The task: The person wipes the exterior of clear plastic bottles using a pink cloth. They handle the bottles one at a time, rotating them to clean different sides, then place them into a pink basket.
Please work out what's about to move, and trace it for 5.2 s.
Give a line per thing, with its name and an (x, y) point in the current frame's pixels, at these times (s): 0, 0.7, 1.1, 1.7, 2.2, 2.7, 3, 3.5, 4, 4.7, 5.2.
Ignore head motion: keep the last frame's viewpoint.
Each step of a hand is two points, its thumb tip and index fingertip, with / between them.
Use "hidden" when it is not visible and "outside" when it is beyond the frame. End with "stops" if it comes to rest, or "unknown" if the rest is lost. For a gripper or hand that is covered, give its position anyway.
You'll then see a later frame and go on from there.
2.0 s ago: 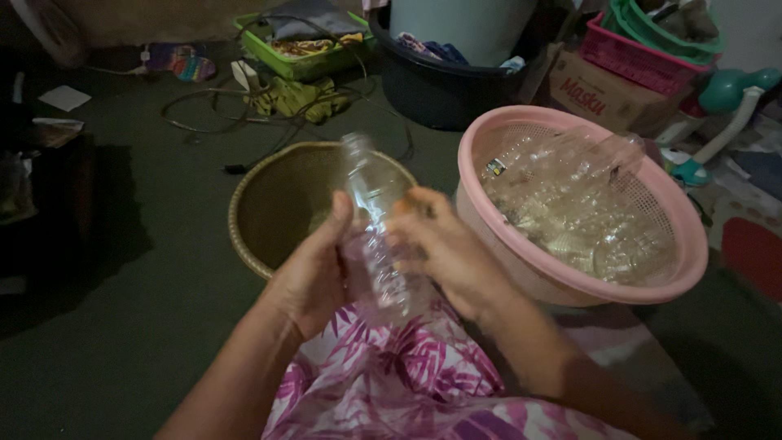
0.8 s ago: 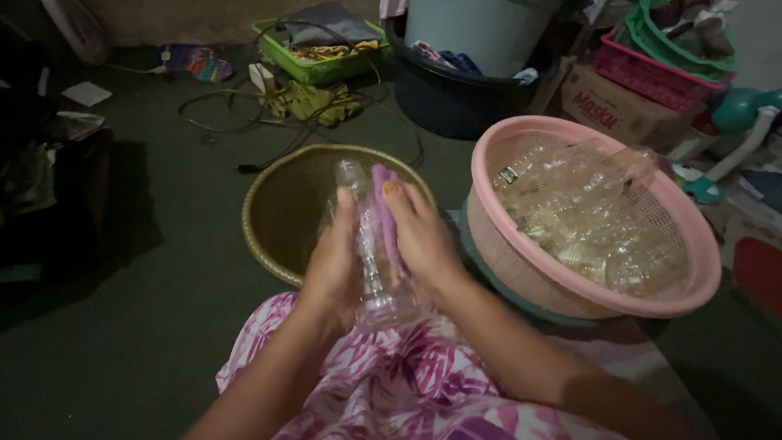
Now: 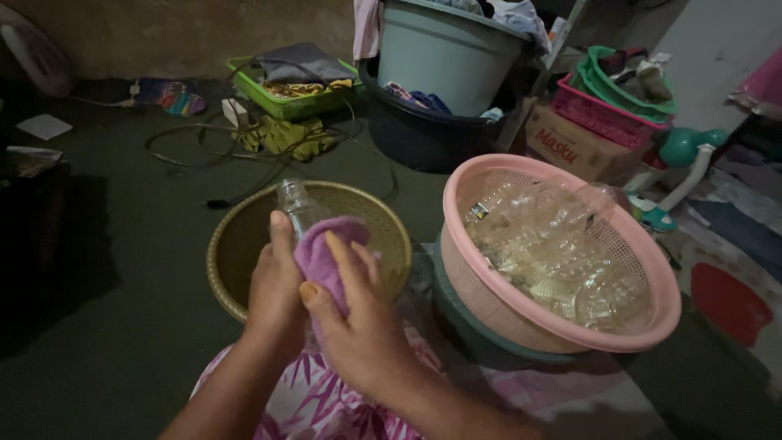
clear ribbed plastic bottle: (302, 222) (309, 222) (357, 321) (346, 317) (349, 317) (329, 277) (329, 275) (291, 227) (278, 227) (329, 270) (325, 286)
pink and purple cloth: (328, 254) (343, 247) (338, 245) (351, 226) (351, 230) (385, 234) (334, 212) (310, 241) (311, 257) (329, 193) (320, 197)
left hand: (271, 213)/(332, 244) (289, 225)/(346, 256) (317, 257)/(364, 286) (380, 299)/(331, 255) (385, 316)/(332, 256) (324, 258)/(325, 250) (290, 220)/(314, 222) (261, 206)/(319, 206) (249, 200)/(302, 204) (379, 265)/(303, 224) (321, 255)/(359, 263)
right hand: (315, 275)/(337, 229) (323, 270)/(331, 227) (344, 213)/(336, 205) (357, 204)/(348, 197) (362, 207)/(352, 202) (398, 199)/(384, 194) (329, 222)/(341, 186) (291, 275)/(302, 218) (284, 295)/(296, 234) (319, 188)/(321, 173) (327, 183)/(320, 172)

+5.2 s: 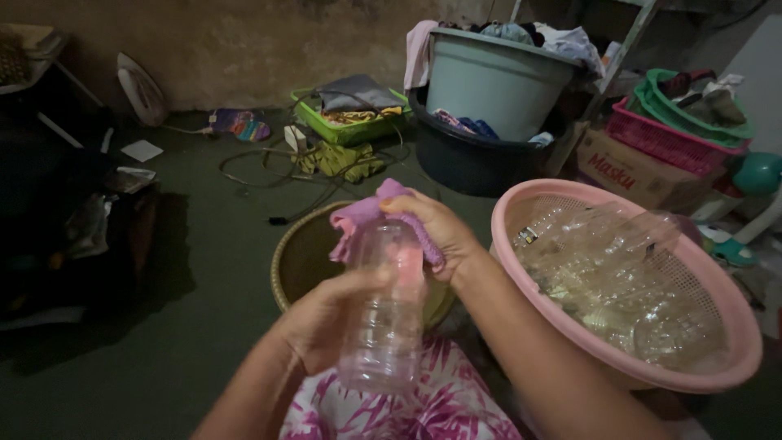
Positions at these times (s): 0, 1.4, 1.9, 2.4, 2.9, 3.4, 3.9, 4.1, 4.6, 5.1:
clear ribbed plastic bottle: (385, 299) (390, 293) (387, 303) (378, 306) (376, 298) (318, 199) (328, 244) (328, 227) (392, 294) (382, 287)
pink and purple cloth: (381, 218) (407, 218) (378, 210) (372, 206) (384, 215) (346, 237) (371, 280) (361, 257) (380, 215) (402, 223)
left hand: (387, 269)/(417, 279) (425, 306)/(397, 265) (384, 275)/(420, 280) (371, 269)/(416, 277) (418, 300)/(372, 254) (292, 197)/(356, 197) (281, 206)/(329, 224) (300, 209)/(346, 224) (346, 236)/(411, 267) (416, 268)/(377, 263)
right hand: (389, 205)/(382, 195) (400, 203)/(400, 189) (392, 195)/(382, 184) (390, 192)/(375, 181) (386, 186)/(384, 183) (335, 266)/(343, 210) (358, 248)/(362, 230) (338, 254)/(362, 196) (392, 190)/(380, 191) (406, 180)/(398, 185)

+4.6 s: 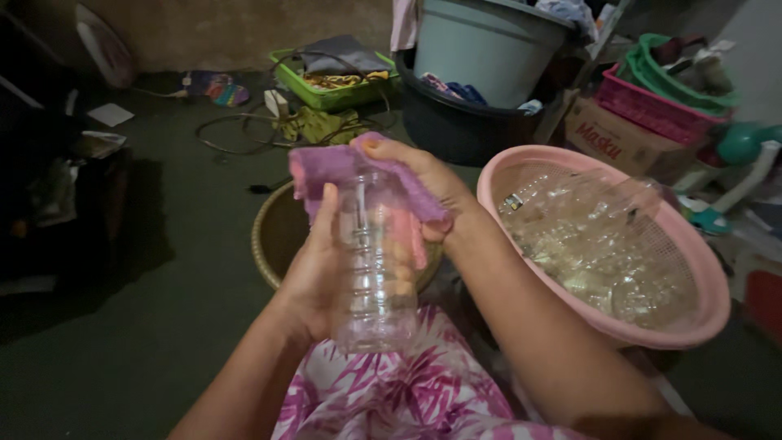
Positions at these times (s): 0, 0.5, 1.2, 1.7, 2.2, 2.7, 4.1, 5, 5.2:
clear ribbed plastic bottle: (373, 254) (363, 249) (312, 219) (310, 223) (309, 197) (376, 252) (350, 255) (369, 244) (375, 233)
pink and purple cloth: (360, 174) (384, 185) (346, 242) (349, 243) (345, 245) (369, 179) (376, 177) (402, 165) (409, 157)
left hand: (324, 194)/(392, 227) (397, 227)/(357, 224) (290, 166)/(342, 193) (280, 185)/(333, 209) (289, 173)/(349, 178) (325, 197)/(391, 238) (373, 229)/(381, 224) (408, 252)/(360, 199) (395, 207)/(368, 192)
right hand: (373, 146)/(360, 148) (387, 138)/(380, 145) (315, 277)/(323, 214) (329, 263)/(342, 211) (333, 230)/(331, 184) (371, 148)/(352, 147) (371, 134)/(370, 118) (400, 123)/(402, 124) (424, 113)/(414, 115)

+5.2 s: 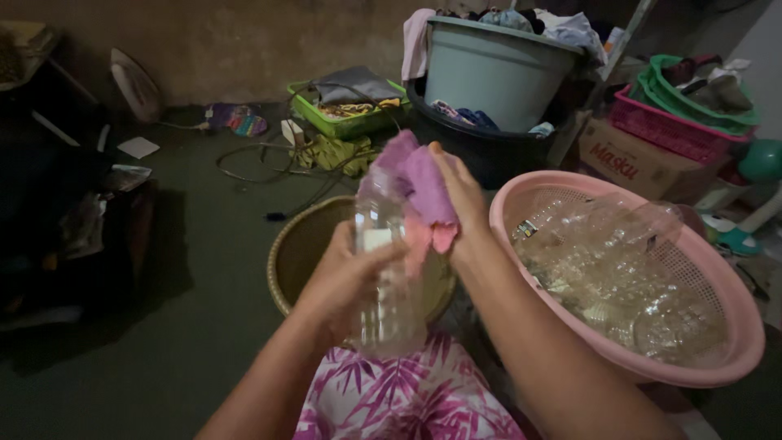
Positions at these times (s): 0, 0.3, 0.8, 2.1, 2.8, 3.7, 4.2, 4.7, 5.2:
clear ribbed plastic bottle: (386, 266) (331, 231) (373, 272) (353, 266) (373, 293) (377, 281) (315, 239) (317, 247) (311, 260)
pink and purple cloth: (419, 189) (358, 249) (385, 245) (379, 269) (389, 231) (402, 225) (333, 290) (346, 288) (375, 306)
left hand: (405, 242)/(379, 225) (311, 180)/(333, 207) (348, 199)/(389, 219) (327, 202)/(378, 224) (419, 285)/(363, 244) (368, 218)/(372, 224) (284, 204)/(335, 225) (283, 203)/(332, 218) (286, 220)/(305, 240)
right hand: (433, 147)/(424, 148) (348, 222)/(351, 194) (365, 197)/(366, 182) (357, 232)/(370, 186) (387, 182)/(375, 189) (400, 179)/(372, 181) (312, 285)/(339, 214) (328, 279)/(345, 228) (365, 272)/(371, 245)

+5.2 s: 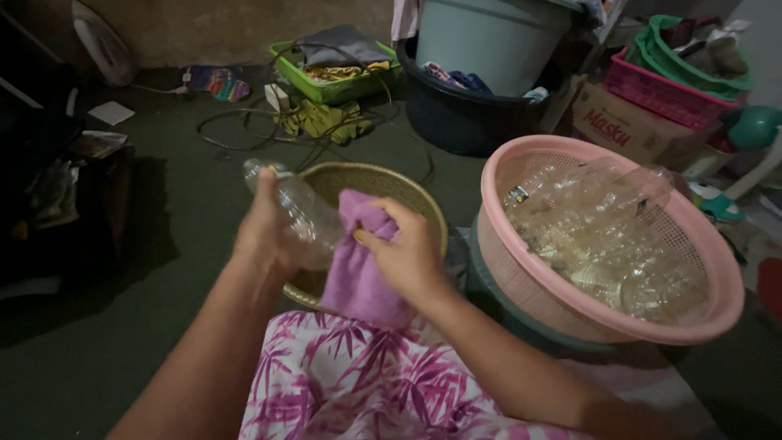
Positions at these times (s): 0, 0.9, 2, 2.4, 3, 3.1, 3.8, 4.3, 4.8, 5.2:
clear ribbed plastic bottle: (297, 216) (344, 243) (344, 243) (344, 243) (344, 243) (344, 243) hidden hidden hidden hidden
pink and purple cloth: (364, 266) (385, 291) (407, 249) (377, 234) (334, 253) (334, 254) (377, 290) (408, 262) (346, 256) (344, 248)
clear plastic bottle: hidden hidden hidden hidden (603, 254) (597, 238) (345, 249) (350, 264) (353, 280) (326, 213)
left hand: (270, 179)/(290, 200) (301, 274)/(256, 271) (376, 232)/(383, 240) (373, 204)/(373, 206) (323, 210)/(324, 209) (317, 211)/(296, 206) (306, 199)/(363, 235) (319, 214)/(354, 233) (325, 230)/(360, 232) (308, 213)/(362, 225)
right hand: (354, 233)/(360, 205) (398, 255)/(389, 262) (406, 210)/(402, 206) (517, 210)/(537, 194) (584, 255)/(602, 230) (583, 234)/(614, 208) (419, 206)/(385, 230) (414, 250)/(407, 237) (333, 246)/(338, 212) (346, 251)/(360, 198)

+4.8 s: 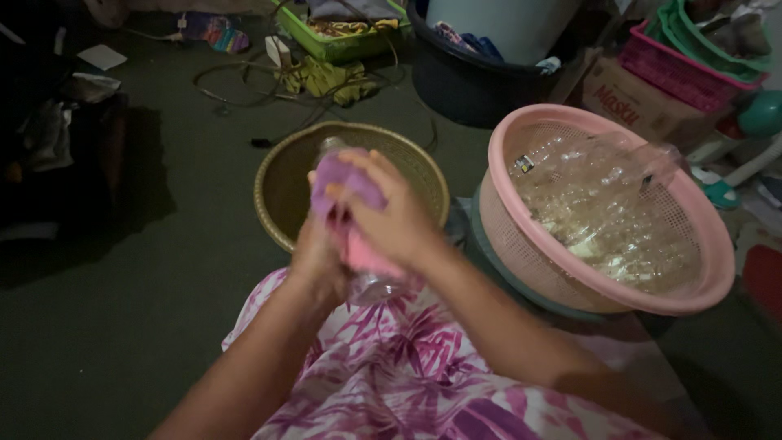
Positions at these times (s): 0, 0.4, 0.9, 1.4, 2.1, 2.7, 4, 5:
pink and purple cloth: (351, 208) (350, 197) (378, 157) (406, 144) (399, 137) (402, 111) (348, 126) (396, 106)
clear plastic bottle: (357, 232) (333, 161) (396, 241) (395, 234) (386, 232) (386, 215) (347, 146) (395, 203)
left hand: (331, 179)/(366, 186) (315, 159)/(369, 176) (357, 182)/(409, 211) (422, 239)/(387, 196) (414, 236)/(391, 194) (431, 217)/(362, 162) (348, 109)/(342, 122) (364, 132)/(409, 177)
right hand: (339, 197)/(344, 164) (353, 200)/(369, 148) (392, 119)/(366, 126) (408, 121)/(398, 122) (396, 114)/(387, 104) (420, 77)/(408, 87) (352, 104)/(368, 79) (407, 72)/(382, 79)

